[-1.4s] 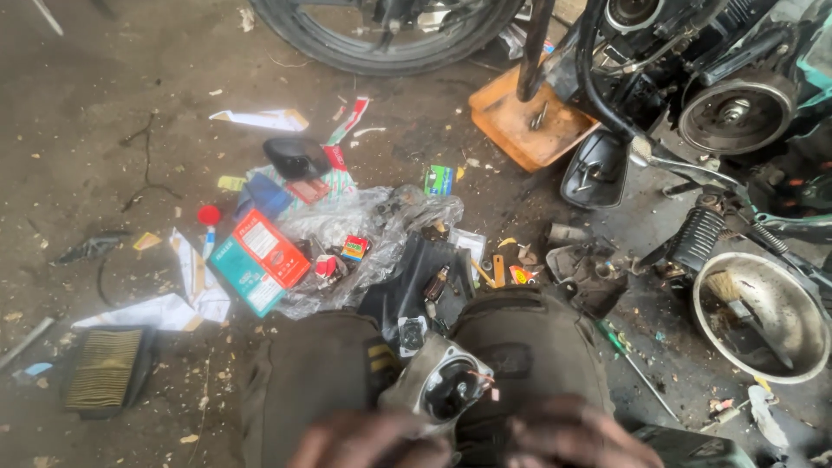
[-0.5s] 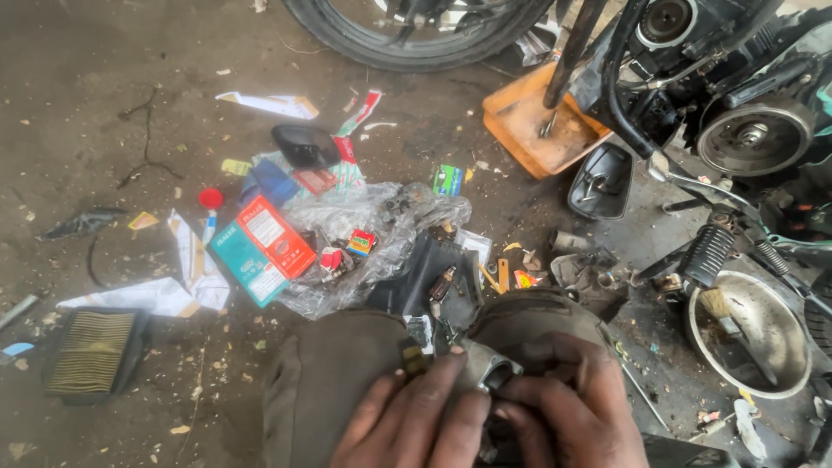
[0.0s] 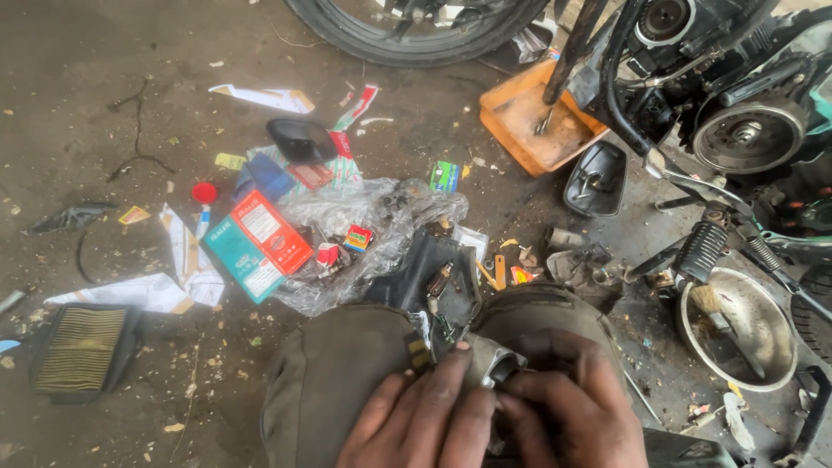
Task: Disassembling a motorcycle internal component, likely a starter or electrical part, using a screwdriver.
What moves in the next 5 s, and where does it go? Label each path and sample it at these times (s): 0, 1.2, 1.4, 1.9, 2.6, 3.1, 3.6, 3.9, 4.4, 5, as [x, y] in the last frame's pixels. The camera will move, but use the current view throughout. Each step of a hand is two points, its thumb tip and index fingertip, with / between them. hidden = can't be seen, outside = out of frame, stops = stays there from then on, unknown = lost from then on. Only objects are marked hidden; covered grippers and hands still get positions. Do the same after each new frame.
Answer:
left hand: [475, 414]/[471, 388] [471, 410]/[465, 379] [475, 412]/[470, 380] [476, 425]/[465, 398] [475, 425]/[463, 396] [476, 423]/[473, 392] [473, 415]/[479, 383] [478, 417]/[489, 391] [492, 420]/[498, 406] [483, 412]/[476, 392]
right hand: [505, 397]/[516, 386] [513, 408]/[506, 385] [516, 412]/[509, 387] [536, 411]/[563, 388] [513, 414]/[529, 392] [518, 397]/[537, 379] [522, 404]/[539, 400] [511, 432]/[527, 440] [510, 431]/[529, 441] [510, 409]/[516, 395]

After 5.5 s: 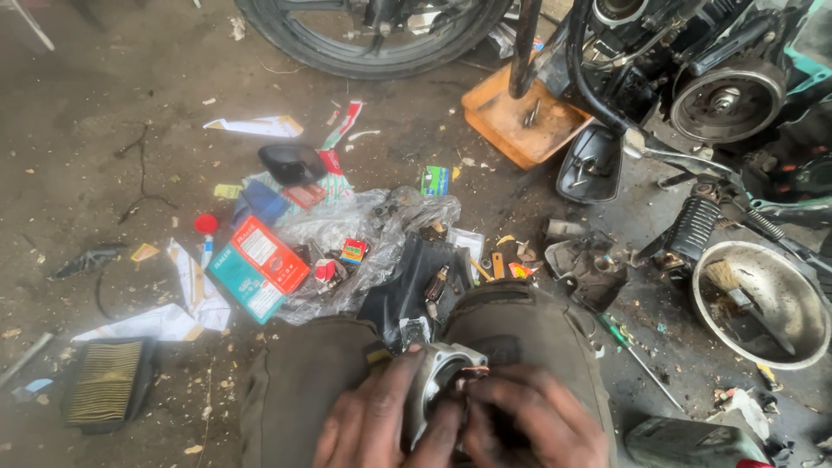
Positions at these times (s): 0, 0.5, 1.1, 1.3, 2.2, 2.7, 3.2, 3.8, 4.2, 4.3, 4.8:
silver starter motor housing with carbon brushes: [445, 383] [443, 383] [451, 387] [454, 389] [458, 385] [458, 385] [460, 385] [462, 386] [467, 385] [473, 382] [501, 346]
left hand: [444, 410]/[446, 393] [437, 409]/[444, 395] [453, 432]/[424, 337] [458, 428]/[427, 343] [447, 415]/[436, 343] [445, 422]/[437, 345] [453, 420]/[440, 343] [440, 407]/[439, 344] [452, 414]/[449, 350] [471, 417]/[464, 352] [494, 386]/[514, 328]
right hand: [471, 401]/[478, 385] [474, 400]/[473, 377] [490, 410]/[493, 395] [475, 428]/[484, 403] [455, 438]/[474, 414] [483, 427]/[478, 401] [489, 412]/[481, 404] [471, 435]/[474, 406] [488, 419]/[493, 410] [491, 412]/[502, 401] [503, 410]/[534, 384]

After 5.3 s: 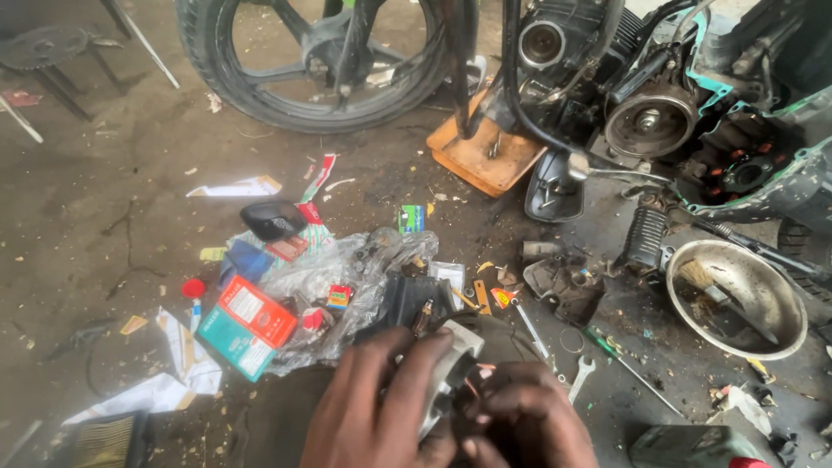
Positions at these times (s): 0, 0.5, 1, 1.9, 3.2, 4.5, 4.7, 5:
silver starter motor housing with carbon brushes: [450, 371] [428, 394] [431, 382] [424, 379] [422, 386] [418, 382] stops
left hand: [436, 423]/[441, 339] [428, 442]/[407, 340] [417, 416]/[413, 405] [424, 419]/[425, 393] [411, 427]/[411, 395] [426, 442]/[420, 386] stops
right hand: [474, 428]/[494, 403] [463, 417]/[460, 403] [451, 404]/[461, 399] [460, 397]/[459, 381] [459, 411]/[446, 389] [457, 430]/[448, 403] [462, 426]/[449, 404] [469, 423]/[457, 402]

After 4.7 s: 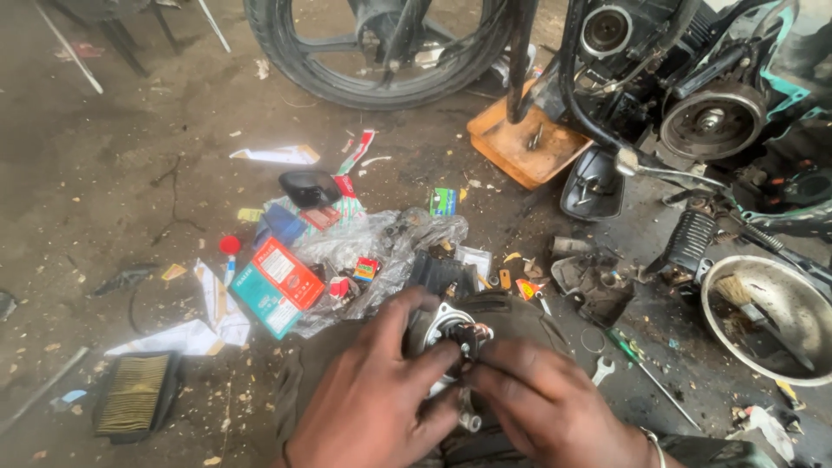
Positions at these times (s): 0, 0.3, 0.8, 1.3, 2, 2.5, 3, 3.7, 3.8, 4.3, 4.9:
left hand: [451, 400]/[449, 349] [449, 403]/[450, 347] [450, 401]/[450, 346] [450, 399]/[446, 349] [468, 381]/[450, 343] [455, 380]/[444, 346] [454, 385]/[445, 353] [437, 397]/[431, 342] [442, 401]/[434, 345] [444, 399]/[448, 346] [424, 398]/[439, 352]
right hand: [485, 396]/[476, 372] [493, 394]/[484, 372] [486, 380]/[483, 357] [493, 374]/[483, 351] [480, 356]/[482, 350] [480, 362]/[486, 350] [477, 383]/[469, 363] [483, 391]/[459, 365] [484, 393]/[459, 368] [486, 394]/[469, 380] [467, 396]/[465, 354]

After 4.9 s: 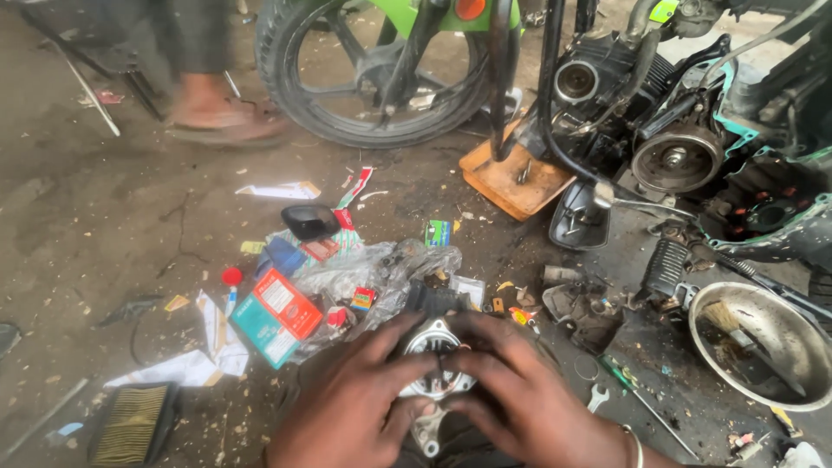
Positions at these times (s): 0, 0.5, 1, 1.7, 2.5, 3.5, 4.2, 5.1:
silver starter motor housing with carbon brushes: [437, 363] [434, 367] [431, 376] [438, 369] [445, 360] [445, 364] [452, 367] [449, 379]
left hand: [415, 410]/[430, 367] [417, 426]/[416, 369] [425, 421]/[414, 356] [442, 407]/[386, 325] [433, 385]/[387, 308] [430, 392]/[406, 318] [432, 393]/[411, 318] [439, 402]/[411, 332]
right hand: [456, 409]/[453, 367] [455, 417]/[445, 386] [446, 420]/[441, 388] [447, 424]/[445, 380] [446, 404]/[454, 363] [462, 417]/[455, 378] [456, 417]/[457, 377] [450, 422]/[458, 387]

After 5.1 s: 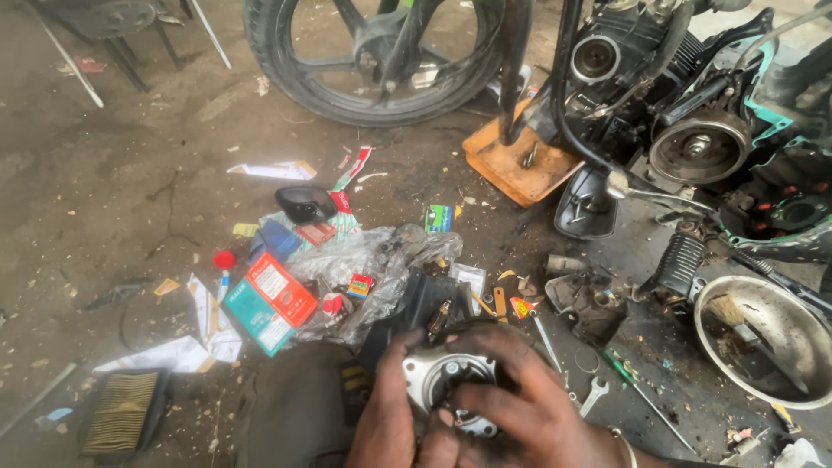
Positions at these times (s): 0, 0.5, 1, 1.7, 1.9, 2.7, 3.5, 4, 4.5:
silver starter motor housing with carbon brushes: [450, 386] [427, 377] [421, 373] [446, 372] [448, 373] [435, 377] [369, 360] [352, 326] [357, 326]
left hand: [439, 410]/[409, 333] [419, 397]/[381, 331] [421, 395]/[371, 325] [443, 404]/[397, 317] [445, 403]/[399, 315] [429, 406]/[384, 316] [373, 407]/[316, 314] [348, 366]/[299, 291] [355, 367]/[309, 283]
right hand: [451, 435]/[460, 397] [473, 449]/[482, 356] [464, 396]/[456, 365] [491, 400]/[491, 372] [510, 393]/[511, 367] [508, 391]/[496, 347] [528, 335]/[509, 301] [412, 364]/[415, 330] [410, 345]/[379, 324]

